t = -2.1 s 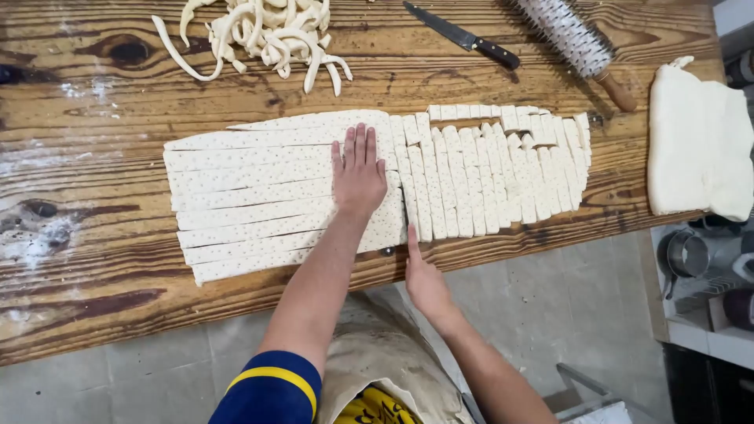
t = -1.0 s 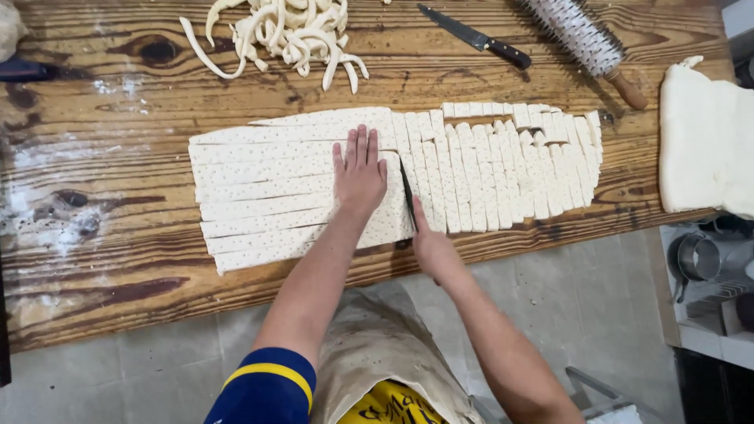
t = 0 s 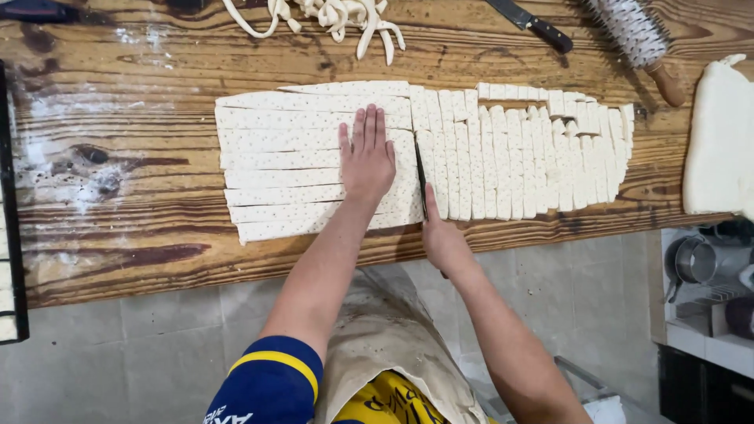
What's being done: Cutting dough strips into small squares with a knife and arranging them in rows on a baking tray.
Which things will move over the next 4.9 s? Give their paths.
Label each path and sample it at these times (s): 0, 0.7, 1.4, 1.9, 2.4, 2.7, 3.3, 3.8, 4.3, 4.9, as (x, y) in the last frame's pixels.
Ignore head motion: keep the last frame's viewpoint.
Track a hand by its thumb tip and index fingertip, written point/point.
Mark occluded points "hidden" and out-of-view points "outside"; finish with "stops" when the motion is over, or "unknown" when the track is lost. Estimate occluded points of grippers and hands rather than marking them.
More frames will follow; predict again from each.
black-handled knife with dark blade: (424, 198) (405, 157) (385, 135) (394, 218) (365, 130) (361, 129) (382, 183) (345, 133) (357, 206) (316, 121)
left hand: (391, 142)/(380, 112) (389, 139)/(379, 110) (370, 153)/(361, 122) (368, 147)/(360, 116) (355, 156)/(346, 125) (351, 149)/(345, 120) (348, 148)/(342, 118) (338, 142)/(328, 112) (334, 171)/(327, 137) (317, 142)/(308, 110)
right hand: (426, 230)/(429, 187) (406, 192)/(408, 154) (381, 159)/(387, 116) (396, 253)/(398, 212) (362, 159)/(368, 115) (359, 162)/(357, 111) (377, 208)/(386, 164) (346, 162)/(344, 117) (363, 232)/(360, 187) (306, 145)/(317, 105)

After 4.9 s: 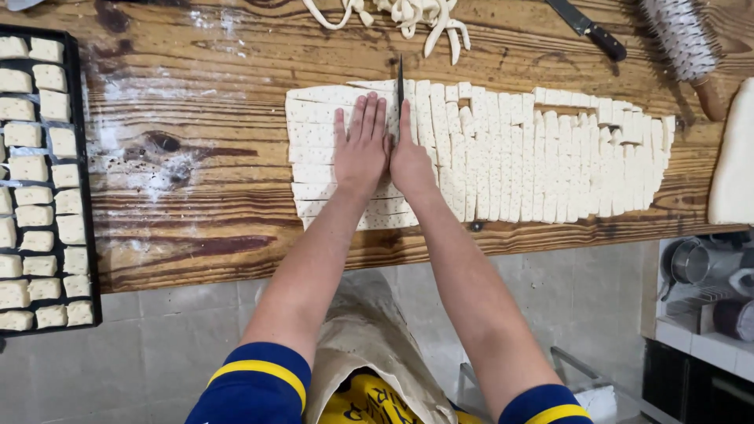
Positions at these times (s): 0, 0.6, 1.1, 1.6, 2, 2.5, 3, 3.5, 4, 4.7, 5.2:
black-handled knife with dark blade: (401, 115) (412, 202) (434, 219) (435, 214) (427, 228) (387, 123) (391, 198) (393, 234) (399, 189) (366, 140) (375, 226)
left hand: (390, 135)/(383, 102) (396, 183)/(389, 150) (407, 222)/(397, 180) (421, 208)/(417, 173) (414, 207)/(411, 172) (374, 129)/(365, 93) (376, 143)/(369, 107) (376, 184)/(371, 151) (381, 224)/(379, 185) (356, 123)/(350, 90) (356, 179)/(354, 146)
right hand: (389, 139)/(403, 99) (419, 237)/(416, 186) (434, 244)/(438, 202) (437, 232)/(437, 192) (430, 261)/(432, 221) (385, 148)/(392, 107) (394, 236)/(394, 187) (393, 260)/(398, 217) (397, 217)/(402, 172) (370, 182)/(372, 133) (379, 260)/(381, 216)

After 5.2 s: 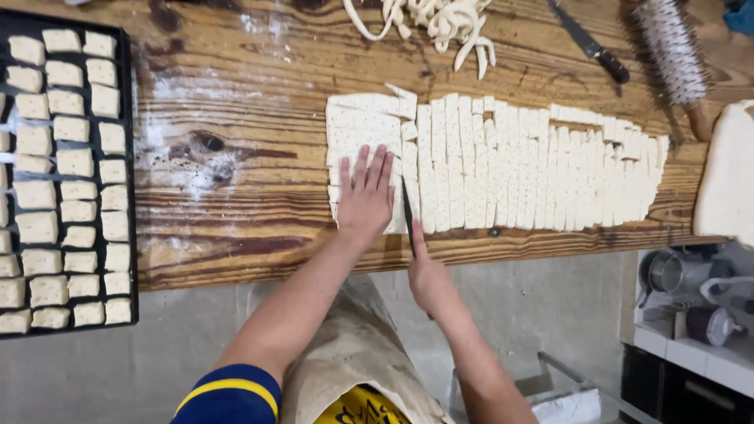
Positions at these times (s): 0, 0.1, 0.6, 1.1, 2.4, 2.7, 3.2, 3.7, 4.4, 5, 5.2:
black-handled knife with dark blade: (411, 232) (406, 232) (392, 149) (387, 185) (413, 228) (385, 145) (373, 164) (371, 225) (370, 238) (342, 129) (340, 127)
left hand: (393, 187)/(391, 155) (394, 187)/(391, 157) (378, 141)/(374, 107) (371, 138)/(366, 104) (346, 206)/(341, 170) (360, 136)/(356, 98) (358, 130)/(355, 94) (364, 174)/(363, 140) (359, 249)/(364, 193) (338, 134)/(336, 99) (338, 132)/(336, 97)
right hand: (415, 264)/(416, 223) (407, 266)/(412, 227) (386, 175)/(396, 132) (391, 221)/(393, 172) (404, 249)/(427, 213) (376, 171)/(388, 124) (374, 206)/(378, 158) (374, 263)/(374, 219) (372, 275)/(378, 234) (337, 170)/(345, 121) (334, 167)/(341, 117)

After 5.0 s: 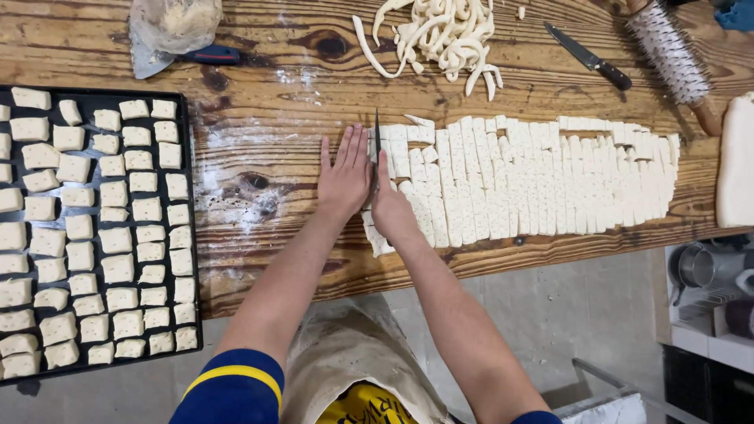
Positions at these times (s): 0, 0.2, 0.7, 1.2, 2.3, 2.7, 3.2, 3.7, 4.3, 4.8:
black-handled knife with dark blade: (378, 159) (376, 157) (384, 213) (390, 240) (410, 267) (410, 290) (407, 284) (456, 286) (473, 231) (374, 256)
larger ragged dough piece: hidden hidden hidden hidden hidden hidden hidden (382, 246) (375, 246) (362, 241)
small dough square: hidden hidden hidden hidden hidden hidden hidden hidden (350, 233) (301, 242)
small dough square: hidden hidden hidden hidden hidden hidden hidden hidden (356, 225) (307, 233)
left hand: (372, 163)/(367, 132) (371, 161)/(366, 130) (382, 214)/(378, 184) (385, 232)/(379, 196) (354, 180)/(346, 150) (322, 276)/(332, 256) (271, 324)/(282, 306) (370, 244)/(348, 215) (361, 240)/(354, 218) (307, 248)/(299, 237)
right hand: (377, 196)/(380, 152) (374, 194)/(376, 149) (386, 250)/(386, 200) (395, 268)/(394, 228) (402, 291)/(416, 265) (399, 312)/(414, 287) (396, 311)/(413, 281) (446, 312)/(458, 288) (471, 259)/(474, 237) (395, 276)/(371, 246)

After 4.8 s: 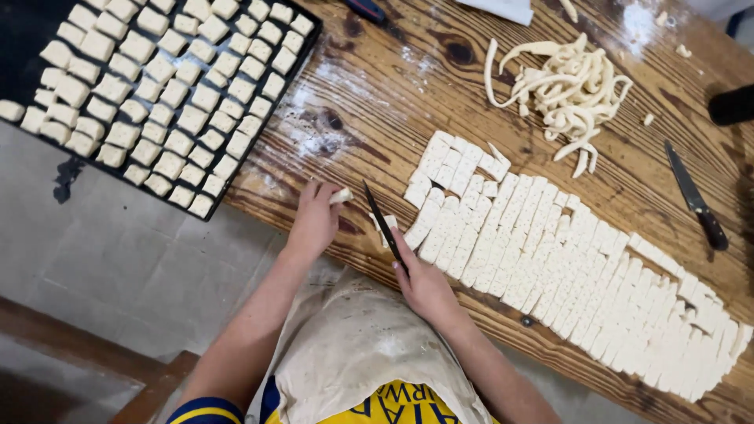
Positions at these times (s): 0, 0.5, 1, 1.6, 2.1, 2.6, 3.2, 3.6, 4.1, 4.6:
black-handled knife with dark blade: (390, 239) (352, 215) (385, 243) (480, 281) (491, 286) (475, 265) (423, 261) (411, 235) (427, 218) (444, 265)
larger ragged dough piece: (388, 226) (388, 226) (388, 226) (392, 234) (394, 240) (376, 205) (397, 87) (386, 107) (386, 107) (390, 117)
left hand: (338, 204)/(338, 191) (337, 207)/(327, 193) (333, 208)/(327, 186) (435, 204)/(421, 163) (390, 252)/(403, 227) (383, 214)/(383, 198) (396, 78)/(383, 47) (401, 174)/(415, 151) (411, 171)/(426, 148) (397, 120)/(407, 109)
right hand: (397, 267)/(393, 229) (373, 248)/(354, 211) (407, 279)/(391, 240) (471, 313)/(489, 274) (474, 311)/(500, 280) (460, 287)/(484, 257) (406, 286)/(439, 263) (393, 262)/(426, 241) (409, 247)/(445, 231) (424, 280)/(466, 270)

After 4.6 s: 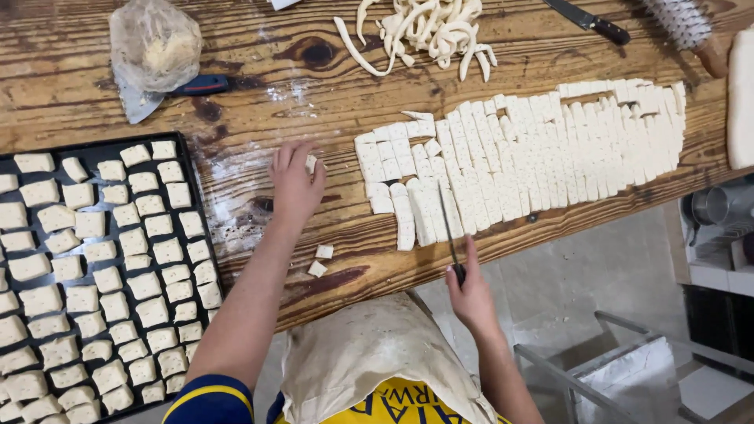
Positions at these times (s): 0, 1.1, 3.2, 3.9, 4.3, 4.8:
black-handled knife with dark blade: (454, 250) (409, 74) stops
black baking tray with dough squares: (100, 283) (100, 283) (22, 331) (137, 284) stops
small dough square: (317, 269) (317, 269) hidden hidden (284, 292) (194, 340)
small dough square: (324, 251) (324, 251) hidden hidden (295, 286) (211, 345)
left hand: (319, 164)/(319, 148) (206, 422)/(202, 412) outside (121, 391)/(151, 410) (292, 306)/(278, 292) (207, 362)/(181, 343)
right hand: (447, 269)/(470, 234) (427, 96)/(428, 64) (285, 352)/(300, 358) (386, 299)/(382, 296) (288, 297)/(277, 295) (191, 360)/(185, 347)

